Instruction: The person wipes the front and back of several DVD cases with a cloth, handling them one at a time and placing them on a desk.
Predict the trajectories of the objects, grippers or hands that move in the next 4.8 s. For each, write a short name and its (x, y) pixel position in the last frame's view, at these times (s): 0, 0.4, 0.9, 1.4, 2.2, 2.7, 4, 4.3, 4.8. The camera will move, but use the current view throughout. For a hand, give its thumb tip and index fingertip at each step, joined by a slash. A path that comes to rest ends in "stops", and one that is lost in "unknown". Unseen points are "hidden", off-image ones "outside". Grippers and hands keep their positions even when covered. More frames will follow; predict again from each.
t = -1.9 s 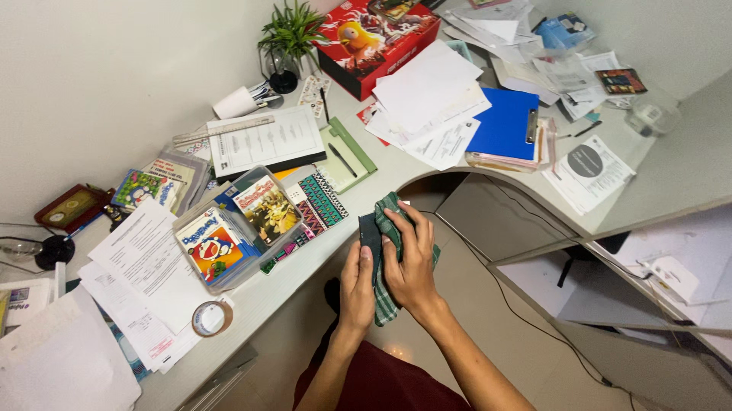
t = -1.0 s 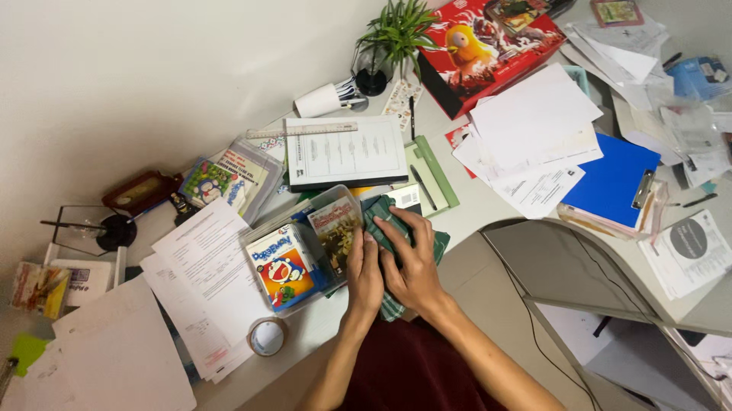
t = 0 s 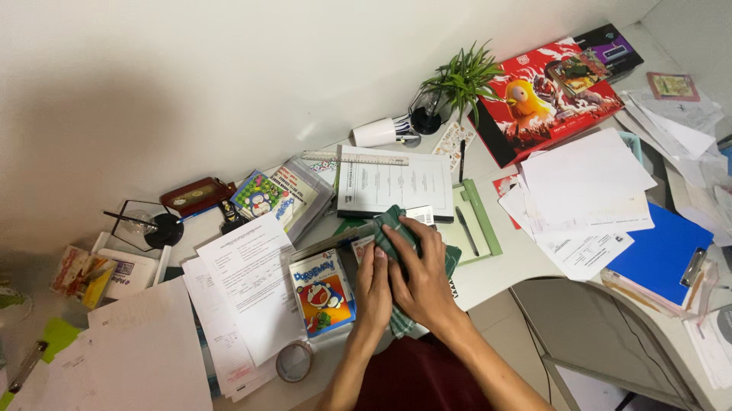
green plaid cloth: (400, 253) (403, 252) (390, 289) (409, 259) (380, 257) (363, 284) (382, 247) (375, 252) (399, 307)
dark Marry Grave comic book: (395, 242) (380, 252) (360, 244) (379, 254) (359, 251) (331, 243) (323, 241) (349, 232) (374, 248)
left hand: (379, 251)/(389, 237) (371, 256)/(385, 248) (344, 245)/(351, 236) (371, 253)/(369, 243) (355, 255)/(354, 241) (314, 246)/(312, 238) (313, 255)/(303, 247) (345, 250)/(343, 232) (379, 264)/(377, 253)
right hand: (393, 260)/(388, 227) (400, 244)/(397, 215) (393, 249)/(391, 228) (417, 225)/(410, 209) (386, 226)/(377, 206) (370, 239)/(365, 225) (395, 227)/(389, 212) (376, 242)/(375, 225) (387, 257)/(387, 247)

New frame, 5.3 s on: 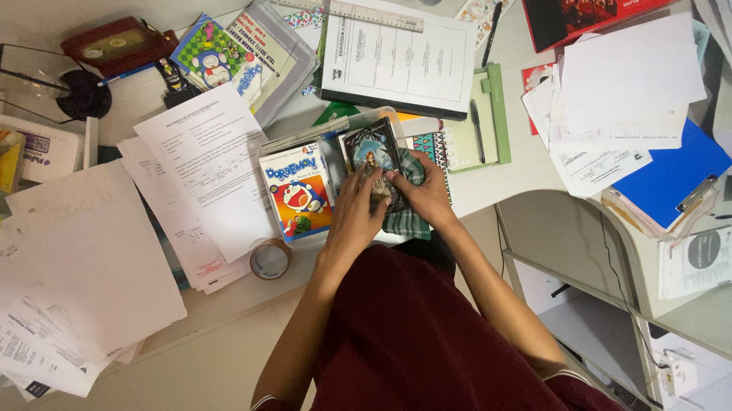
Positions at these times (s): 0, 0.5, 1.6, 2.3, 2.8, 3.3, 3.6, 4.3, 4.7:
green plaid cloth: (409, 203) (417, 188) (424, 228) (421, 230) (421, 228) (424, 223) (421, 230) (480, 315) (485, 398)
left hand: (389, 200)/(378, 169) (385, 200)/(372, 169) (387, 197)/(368, 171) (393, 196)/(379, 174) (395, 196)/(385, 175) (394, 205)/(391, 189) (390, 219)/(389, 205) (449, 293)/(448, 279) (455, 383)/(448, 363)
right hand: (389, 174)/(395, 157) (405, 168)/(423, 149) (400, 217)/(403, 170) (397, 214)/(404, 172) (398, 216)/(405, 172) (408, 213)/(412, 186) (403, 219)/(408, 191) (464, 310)/(465, 282) (467, 391)/(468, 369)

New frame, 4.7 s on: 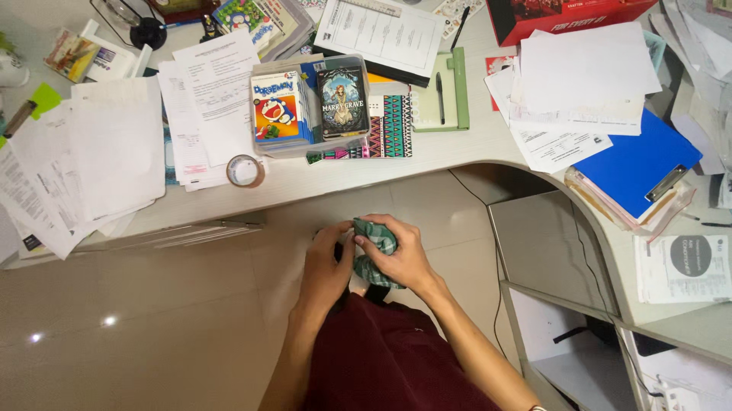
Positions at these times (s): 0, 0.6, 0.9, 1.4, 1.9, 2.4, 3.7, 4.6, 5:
green plaid cloth: (375, 249) (299, 297) (242, 310) (141, 325) (109, 261) (96, 202) (110, 122) (114, 210) (82, 208)
white and yellow Ramen Noodles comic book: (71, 54) (71, 54) (71, 54) (71, 54) hidden hidden (66, 89) outside (4, 262)
left hand: (352, 238)/(351, 224) (264, 293)/(265, 279) (168, 328)/(177, 312) (66, 335)/(77, 322) (26, 265)/(36, 254) (19, 208)/(26, 201) (64, 126)/(79, 125) outside/(3, 227) outside/(8, 268)
right hand: (359, 238)/(361, 218) (281, 293)/(285, 269) (228, 300)/(231, 277) (126, 316)/(128, 295) (87, 253)/(96, 235) (65, 182)/(93, 187) (91, 90)/(90, 101) (81, 187)/(93, 204) (59, 174)/(53, 181)

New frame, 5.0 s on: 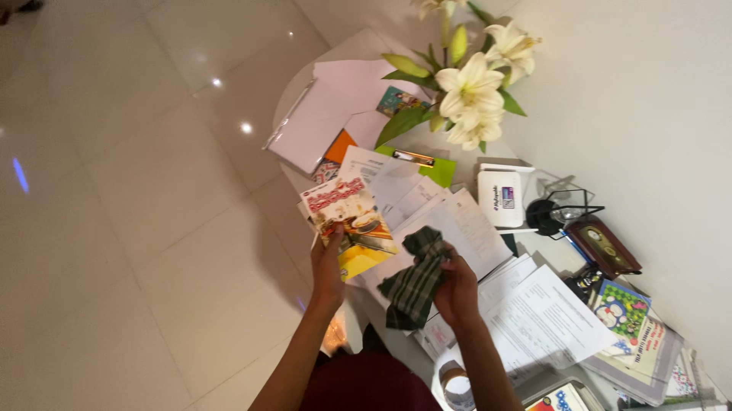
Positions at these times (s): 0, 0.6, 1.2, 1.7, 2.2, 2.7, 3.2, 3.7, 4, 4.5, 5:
green plaid cloth: (415, 279) (370, 303) (301, 367) outside outside outside outside outside outside outside outside
white and yellow Ramen Noodles comic book: (349, 226) (335, 344) outside outside outside outside outside outside outside outside outside
left hand: (337, 229)/(341, 221) (337, 303)/(349, 283) (265, 381)/(296, 351) outside outside outside outside outside outside outside outside
right hand: (446, 260)/(432, 239) (362, 315)/(369, 290) (303, 386)/(286, 366) outside outside outside outside outside outside outside outside

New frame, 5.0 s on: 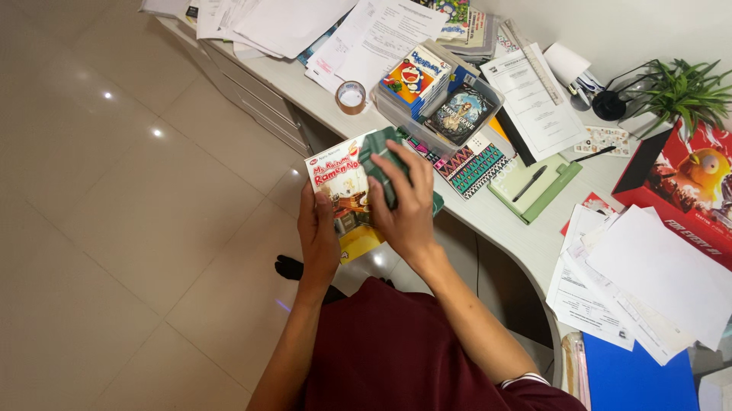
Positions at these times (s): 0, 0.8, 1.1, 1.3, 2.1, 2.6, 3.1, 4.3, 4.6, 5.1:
green plaid cloth: (389, 166) (369, 174) (369, 175) (374, 177) (370, 206) (380, 199) (382, 216) (403, 209) (419, 200) (451, 203)
white and yellow Ramen Noodles comic book: (356, 196) (360, 206) (355, 215) (358, 216) (367, 207) (351, 203) (344, 199) (396, 217) (409, 227) (423, 224)
left hand: (320, 194)/(328, 170) (335, 199)/(347, 176) (326, 208)/(339, 181) (331, 210)/(342, 183) (337, 210)/(346, 184) (326, 208)/(334, 180) (308, 206)/(330, 195) (372, 208)/(388, 209) (405, 220)/(409, 208) (420, 224)/(425, 215)
right hand: (372, 182)/(373, 160) (354, 195)/(349, 168) (357, 193)/(351, 167) (357, 195)/(354, 169) (359, 227)/(350, 203) (371, 218)/(371, 190) (375, 240)/(363, 223) (398, 234)/(385, 217) (414, 220)/(408, 204) (451, 209)/(451, 191)

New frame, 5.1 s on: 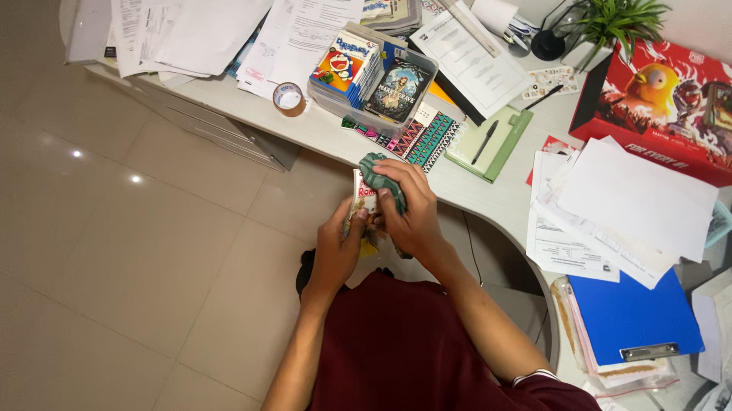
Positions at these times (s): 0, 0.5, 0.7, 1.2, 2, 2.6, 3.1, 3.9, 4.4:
green plaid cloth: (383, 183) (405, 198) (392, 203) (406, 210) (407, 207) (389, 233) (393, 230) (395, 237) (354, 242)
white and yellow Ramen Noodles comic book: (368, 209) (372, 214) (371, 214) (367, 213) (367, 206) (340, 196) (353, 199) (336, 194) (309, 223)
left hand: (364, 210)/(369, 200) (361, 214)/(366, 199) (363, 218)/(371, 206) (352, 219)/(357, 201) (351, 216)/(357, 198) (324, 202)/(325, 188) (333, 204)/(338, 196) (330, 208)/(322, 195) (298, 238)/(289, 226)
right hand: (386, 188)/(378, 170) (400, 187)/(393, 172) (390, 194)/(382, 176) (402, 188)/(396, 173) (409, 180)/(404, 168) (388, 195)/(376, 187) (395, 194)/(386, 181) (389, 200)/(379, 188) (338, 198)/(328, 185)

